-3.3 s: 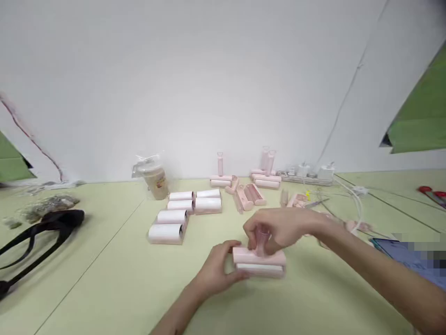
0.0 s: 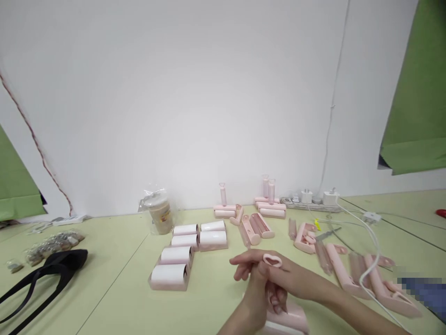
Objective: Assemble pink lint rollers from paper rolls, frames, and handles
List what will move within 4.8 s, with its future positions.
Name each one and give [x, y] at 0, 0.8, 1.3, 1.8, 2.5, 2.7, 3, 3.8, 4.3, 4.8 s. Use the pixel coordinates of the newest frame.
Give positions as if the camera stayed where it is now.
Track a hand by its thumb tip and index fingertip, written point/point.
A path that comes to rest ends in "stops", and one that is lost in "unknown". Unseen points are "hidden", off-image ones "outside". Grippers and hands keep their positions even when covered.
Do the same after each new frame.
pink lint roller: [287, 318] [285, 321] [269, 310] [200, 207] [205, 215] stops
pink heart-shaped handle cap: [272, 261] [275, 268] [268, 251] [229, 216] [201, 191] stops
white paper roll: [169, 274] [169, 274] [169, 274] [169, 274] [171, 276] [224, 276] [297, 286] [289, 296] [295, 304] [287, 327]
translucent pink roller cover: [168, 286] [168, 286] [168, 286] [168, 286] [170, 292] [218, 291] [287, 301] [230, 262] stops
pink round end cap: hidden hidden hidden hidden hidden hidden hidden [274, 312] [272, 309] [269, 294]
left hand: [257, 262]/[274, 291] [270, 269]/[281, 289] [246, 245]/[264, 258] [180, 266]/[150, 252] [183, 283]/[154, 256] [229, 305]/[206, 243] [295, 323]/[287, 246] [264, 302]/[261, 287] [270, 298]/[268, 298] [266, 297]/[271, 295]
right hand: [254, 263]/[235, 268] [255, 273]/[247, 284] [271, 271]/[261, 255] [200, 189]/[200, 185] [245, 288]/[228, 274] [273, 317]/[254, 285] [283, 268]/[270, 275] [285, 277]/[277, 292] [291, 278]/[282, 294] outside

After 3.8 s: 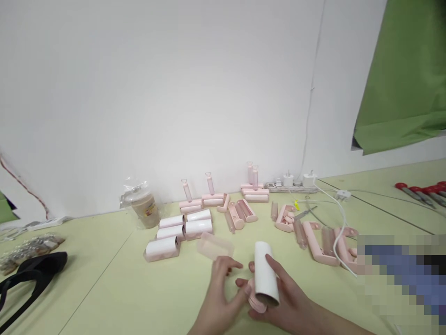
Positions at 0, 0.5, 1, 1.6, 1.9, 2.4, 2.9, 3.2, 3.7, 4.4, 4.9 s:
white paper roll: [265, 273] [269, 278] [261, 299] [250, 275] [256, 278] [248, 283] [233, 306] [223, 296] [214, 288] [232, 281] [243, 285]
pink round end cap: [252, 288] [250, 286] [246, 273] hidden hidden hidden hidden hidden hidden hidden hidden
pink round end cap: [259, 303] [257, 308] hidden hidden hidden hidden hidden [226, 327] [222, 310] hidden hidden
pink roller frame: [236, 215] [236, 215] [236, 215] [236, 215] [236, 215] [236, 215] [236, 215] [233, 219] [238, 206] [244, 271] [258, 293]
left hand: [243, 281]/[241, 268] [248, 277]/[248, 277] [243, 277]/[249, 273] [229, 262]/[229, 252] [233, 267]/[242, 266] [237, 272]/[245, 270] [230, 267]/[246, 296] [219, 258]/[236, 274] [208, 257]/[218, 264] [234, 257]/[217, 252] [264, 315]/[246, 260]
right hand: [263, 255]/[255, 270] [268, 256]/[259, 271] [263, 310]/[256, 320] [259, 259]/[250, 277] [270, 280]/[263, 241] [266, 311]/[247, 272] unknown

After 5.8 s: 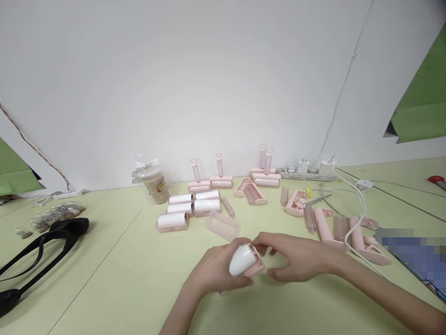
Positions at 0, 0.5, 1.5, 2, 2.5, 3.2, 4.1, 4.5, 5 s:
white paper roll: [242, 261] [233, 239] [253, 252] [255, 261] [258, 264] [260, 266] [261, 268] [259, 270] [259, 274]
translucent pink roller cover: [223, 226] [223, 226] [256, 264] [258, 268] [263, 273] [264, 274] [262, 276] [260, 277] [260, 283]
pink roller frame: [255, 266] [245, 239] [250, 240] [253, 250] [258, 253] [258, 254] [259, 255] [251, 261] [259, 277]
translucent pink handle tube: [228, 207] [228, 207] [228, 207] [228, 207] [228, 207] [252, 242] [247, 245] [249, 248] [256, 253]
left hand: [251, 285]/[251, 245] [239, 241]/[224, 215] [250, 270]/[232, 231] [252, 275]/[244, 234] [255, 278]/[243, 233] [256, 272]/[248, 240] [257, 275]/[248, 244] [259, 281]/[241, 251] [277, 315]/[239, 263]
right hand: [269, 268]/[257, 252] [246, 244]/[244, 232] [262, 239]/[254, 238] [265, 241]/[257, 235] [228, 206]/[229, 204] [262, 243]/[259, 231] [264, 249]/[263, 232] [263, 250]/[269, 238] [267, 262]/[269, 245]

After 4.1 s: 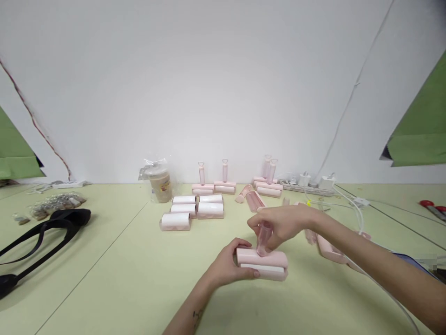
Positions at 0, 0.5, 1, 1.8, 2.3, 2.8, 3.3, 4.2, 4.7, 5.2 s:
white paper roll: [263, 271] [262, 272] [261, 275] [258, 281] [261, 282] [263, 283] [263, 284] [261, 288] [260, 290] [263, 294]
translucent pink roller cover: [266, 277] [265, 277] [263, 281] [261, 289] [262, 289] [264, 289] [263, 289] hidden hidden hidden
pink roller frame: [262, 258] [255, 263] [262, 277] [264, 270] [268, 272] [268, 273] [268, 273] [271, 274] [271, 285] [254, 282]
translucent pink handle tube: [263, 239] [264, 242] [266, 248] [261, 242] [261, 244] [262, 252] [260, 253] hidden hidden [269, 265]
pink heart-shaped handle cap: hidden hidden hidden [296, 213] [291, 199] [265, 229] [264, 230] [265, 230] [264, 235] [272, 241]
left hand: [260, 277]/[251, 247] [261, 284]/[244, 253] [277, 318]/[241, 266] [280, 246]/[275, 229] [290, 251]/[276, 244] [248, 229]/[268, 252] [242, 220]/[267, 255] [266, 228]/[266, 245] [242, 227]/[259, 265] [247, 223]/[274, 267]
right hand: [270, 251]/[270, 235] [268, 252]/[274, 241] [271, 264]/[275, 247] [291, 213]/[291, 211] [290, 202]/[284, 202] [264, 233]/[250, 225] [264, 235]/[250, 234] [256, 234]/[245, 240] [271, 229]/[254, 240] [262, 255]/[261, 242]

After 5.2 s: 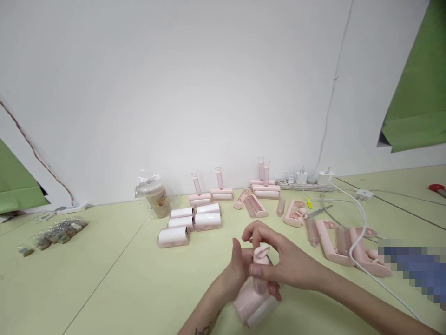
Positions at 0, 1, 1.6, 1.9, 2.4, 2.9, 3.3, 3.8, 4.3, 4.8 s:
white paper roll: [261, 313] [273, 320] [265, 314] [243, 235] [239, 220] stops
translucent pink roller cover: hidden hidden [264, 323] [243, 242] [238, 225] stops
pink roller frame: [251, 300] [278, 308] [265, 299] [245, 226] [240, 213] stops
translucent pink handle tube: [260, 281] hidden [263, 280] [246, 210] [238, 199] stops
pink heart-shaped handle cap: [261, 254] [263, 266] [264, 259] [247, 191] [236, 185] stops
white paper roll: [174, 235] [174, 235] [174, 235] [174, 235] [175, 236] [265, 274] [271, 278] [282, 249] [270, 268] [268, 297]
translucent pink roller cover: [174, 244] [174, 244] [174, 244] [178, 244] [179, 247] [251, 294] [238, 266] [229, 246] stops
pink round end cap: hidden hidden hidden hidden hidden hidden [254, 282] [262, 248] [251, 269] [243, 257]
pink round end cap: hidden hidden hidden hidden hidden hidden hidden [271, 262] [259, 285] [265, 280]
left hand: [235, 236]/[269, 282] [272, 279]/[267, 284] [236, 255]/[244, 247] [188, 233]/[161, 225] [186, 239]/[159, 221] [264, 307]/[267, 234] [258, 306]/[276, 247] [228, 245]/[221, 250] [254, 266]/[250, 253] [238, 250]/[246, 248]
right hand: [252, 271]/[252, 256] [255, 277]/[244, 268] [261, 276]/[259, 270] [239, 200]/[240, 199] [244, 214]/[243, 198] [256, 244]/[240, 262] [260, 245]/[245, 255] [272, 225]/[258, 234] [266, 239]/[248, 249] [252, 261]/[246, 302]

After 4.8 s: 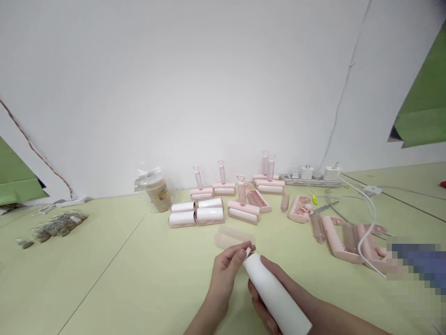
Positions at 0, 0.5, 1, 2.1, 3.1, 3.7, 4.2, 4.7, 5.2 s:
white paper roll: [276, 295] [248, 257] [264, 273] [261, 262] [245, 288] [252, 295] [243, 286] [257, 289] [258, 289]
pink round end cap: [272, 277] [278, 273] [276, 275] hidden hidden hidden [255, 314] hidden hidden
pink roller frame: [259, 200] [259, 200] [259, 200] [259, 200] [259, 200] [264, 201] [281, 242] [271, 280] [275, 298]
left hand: [244, 246]/[251, 243] [230, 239]/[236, 232] [245, 250]/[262, 255] [253, 261]/[263, 261] [243, 249]/[259, 272] [253, 253]/[273, 284] [235, 247]/[247, 248] [245, 258]/[250, 254] [275, 276]/[254, 253]
right hand: [257, 256]/[252, 298] [261, 240]/[251, 253] [290, 286]/[270, 261] [254, 314]/[238, 302] [283, 197]/[283, 192] [265, 200]/[268, 197] [284, 232]/[278, 215] [276, 278]/[266, 253] [285, 278]/[272, 258]

